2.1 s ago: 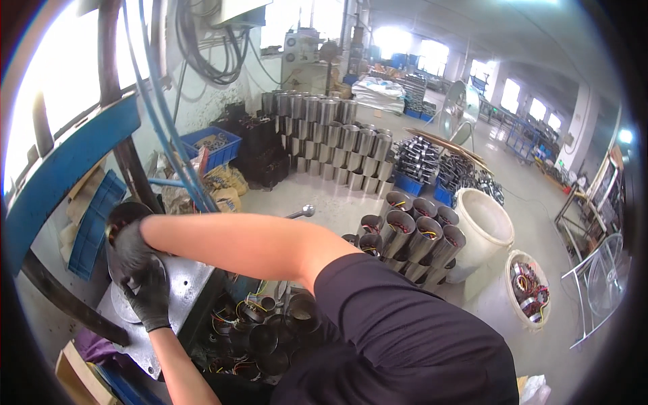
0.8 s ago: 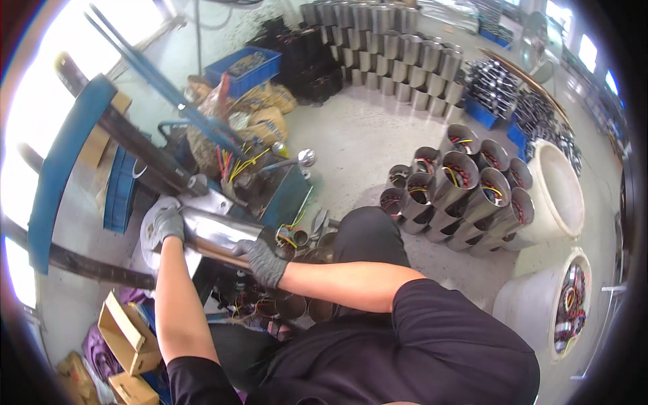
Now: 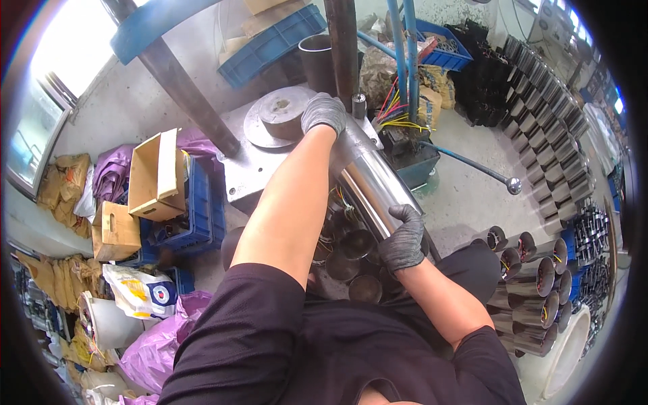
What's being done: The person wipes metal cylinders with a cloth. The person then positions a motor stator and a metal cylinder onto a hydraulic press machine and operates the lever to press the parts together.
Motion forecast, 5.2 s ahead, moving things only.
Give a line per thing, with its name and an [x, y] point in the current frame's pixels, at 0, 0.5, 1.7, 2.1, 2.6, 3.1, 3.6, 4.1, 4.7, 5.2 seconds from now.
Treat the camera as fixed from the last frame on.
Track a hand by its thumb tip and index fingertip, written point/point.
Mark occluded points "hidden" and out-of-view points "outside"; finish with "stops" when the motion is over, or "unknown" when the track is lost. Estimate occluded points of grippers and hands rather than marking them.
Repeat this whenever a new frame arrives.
shiny steel motor casing: [383, 197] [379, 197] [375, 201] [378, 203] [378, 199] [374, 191] [376, 192] [379, 188] [380, 193] [370, 195]
dull grey metal sleeve: [347, 145] [343, 143] [342, 145] [342, 144] [342, 142] [335, 137] [335, 138] [339, 137] [339, 140] [331, 141]
left hand: [334, 99]/[329, 107] [332, 99]/[323, 104] [321, 105]/[318, 101] [325, 104]/[317, 100] [326, 101]/[313, 101] [306, 98]/[299, 99] [311, 103]/[306, 104] [316, 100]/[308, 102] [323, 97]/[307, 101] [298, 106]/[295, 102]
right hand: [394, 207]/[385, 200] [390, 208]/[376, 202] [377, 210]/[374, 209] [384, 213]/[376, 209] [380, 214]/[366, 202] [367, 197]/[360, 196] [380, 206]/[371, 201] [383, 201]/[379, 200] [386, 203]/[378, 205] [366, 213]/[365, 207]

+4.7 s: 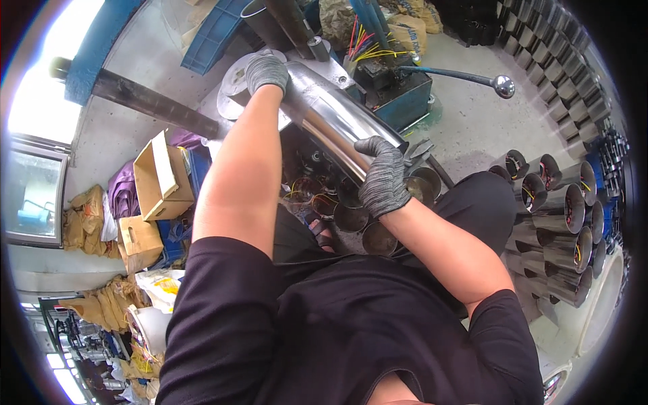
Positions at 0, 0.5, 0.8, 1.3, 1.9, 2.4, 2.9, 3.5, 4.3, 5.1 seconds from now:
shiny steel motor casing: [354, 132] [352, 135] [353, 133] [356, 131] [360, 144] [348, 119] [346, 110] [350, 121] [349, 124] [356, 122]
dull grey metal sleeve: [301, 89] [297, 93] [291, 88] [292, 87] [309, 93] [309, 83] [305, 79] [312, 84] [314, 86] [304, 85]
left hand: [276, 53]/[265, 62] [261, 70]/[259, 67] [258, 57]/[255, 63] [255, 58]/[252, 62] [274, 62]/[271, 60] [309, 50]/[297, 57] [290, 49]/[285, 49] [287, 49]/[285, 48] [293, 48]/[288, 48] [288, 46]/[280, 48]
right hand: [363, 141]/[357, 145] [346, 156]/[345, 151] [331, 143]/[327, 147] [341, 149]/[335, 151] [373, 146]/[367, 150] [372, 122]/[359, 120] [368, 120]/[364, 123] [369, 122]/[365, 122] [374, 129]/[356, 119] [354, 129]/[351, 123]

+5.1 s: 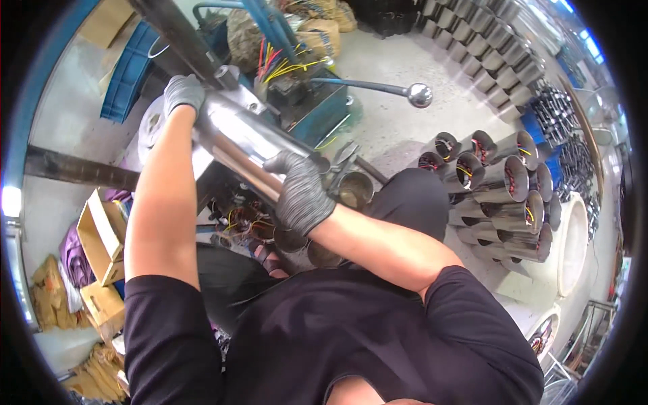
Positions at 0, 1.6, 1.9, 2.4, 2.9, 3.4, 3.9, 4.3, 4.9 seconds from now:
shiny steel motor casing: [268, 160] [417, 137] stops
dull grey metal sleeve: [217, 122] [203, 132] [199, 137] [225, 123] [231, 121] [233, 121] [221, 119] [226, 106] [157, 86]
left hand: [197, 79]/[191, 82] [172, 83]/[166, 88] [165, 89]/[161, 94] [181, 81]/[177, 89] [180, 82]/[177, 89] [172, 94]/[175, 100] [193, 128]/[180, 128] [204, 116]/[218, 117] [155, 113]/[176, 98]
right hand: [271, 162]/[267, 154] [411, 136]/[415, 134] [400, 145]/[400, 145] [405, 139]/[409, 143] [403, 131]/[408, 135] [370, 141]/[369, 131] [228, 138]/[236, 118] [222, 115]/[220, 106] [162, 100]/[148, 108]

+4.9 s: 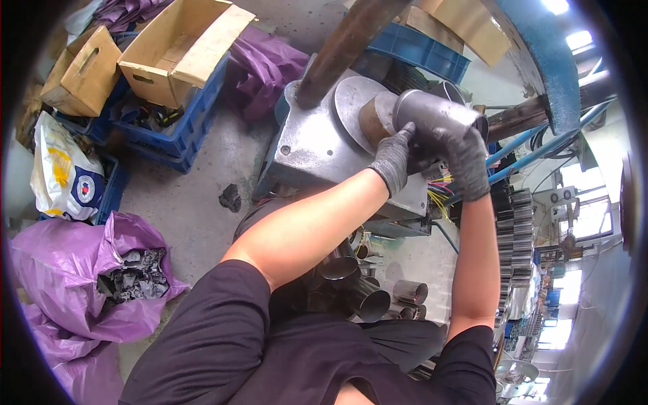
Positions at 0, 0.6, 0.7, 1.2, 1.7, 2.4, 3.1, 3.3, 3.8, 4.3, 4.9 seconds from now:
dull grey metal sleeve: [437, 119] [409, 101] [410, 102] [416, 95] [428, 99] [417, 93] [413, 110] stops
left hand: [410, 119]/[419, 133] [401, 116]/[406, 132] [403, 121]/[405, 134] [414, 134]/[410, 138] [419, 79]/[435, 55] [405, 64]/[409, 62] [401, 82]/[400, 56] [383, 134]/[378, 108] [392, 117]/[377, 111] [400, 124]/[390, 121] [406, 144]/[395, 139]
right hand: [439, 140]/[433, 126] [417, 86]/[409, 80] [416, 82]/[409, 78] [480, 156]/[483, 145] [384, 297]/[385, 288] [380, 300]/[380, 268] [383, 290]/[379, 271] [386, 285]/[384, 274] [369, 263]/[367, 251] [293, 237]/[294, 231] [285, 229]/[287, 218]

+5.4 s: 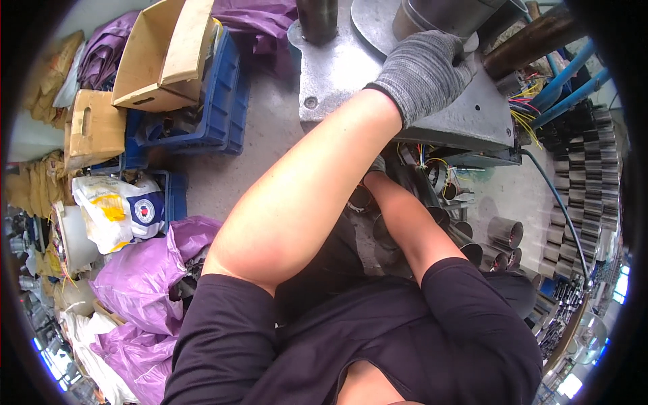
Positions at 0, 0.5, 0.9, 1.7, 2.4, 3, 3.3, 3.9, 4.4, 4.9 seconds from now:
motor stator with coloured wires: hidden [377, 189] [507, 205] [524, 205] [511, 205] [504, 207] [507, 212] [501, 213] [501, 212] [517, 220]
left hand: [478, 58]/[456, 62] [479, 62]/[469, 41] [514, 187]/[520, 141] [496, 195]/[517, 170] [491, 193]/[522, 184] [488, 182]/[493, 159] [495, 189]/[500, 160] [489, 187]/[491, 166] [488, 187]/[490, 166] [511, 230]/[525, 165]
right hand: [354, 159]/[356, 154] [392, 183]/[397, 160] [504, 206]/[503, 177] [535, 204]/[513, 176] [501, 213]/[506, 178] [516, 238]/[507, 180] [512, 244]/[509, 184] [505, 269]/[509, 186] [503, 237]/[505, 185] [525, 234]/[518, 188]

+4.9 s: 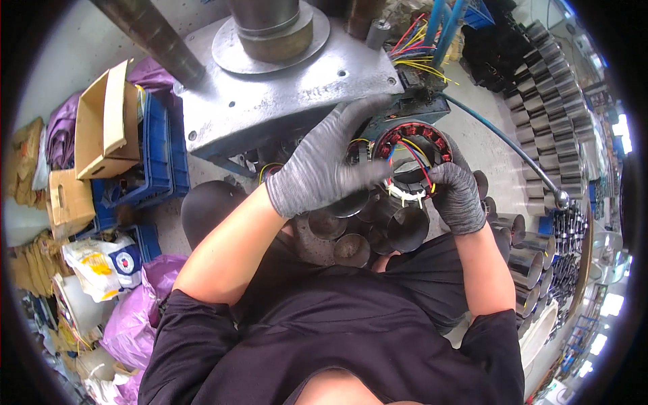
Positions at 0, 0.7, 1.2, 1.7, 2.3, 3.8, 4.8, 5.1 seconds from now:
motor stator with coloured wires: [413, 160] [412, 139] outside outside outside outside hidden hidden
blue press lever with chrome knob: [508, 141] [508, 141] [508, 141] [508, 141] [508, 141] [495, 83] [496, 95] [502, 106]
left hand: [393, 172]/[384, 99] [371, 171]/[388, 132] outside outside outside [300, 43]/[241, 9] unknown
right hand: [435, 172]/[417, 129] [468, 127]/[419, 108] [387, 191]/[381, 156] [384, 191]/[380, 161] [436, 206]/[441, 179] [540, 68]/[572, 69] [552, 76]/[560, 68] [559, 86]/[560, 80]

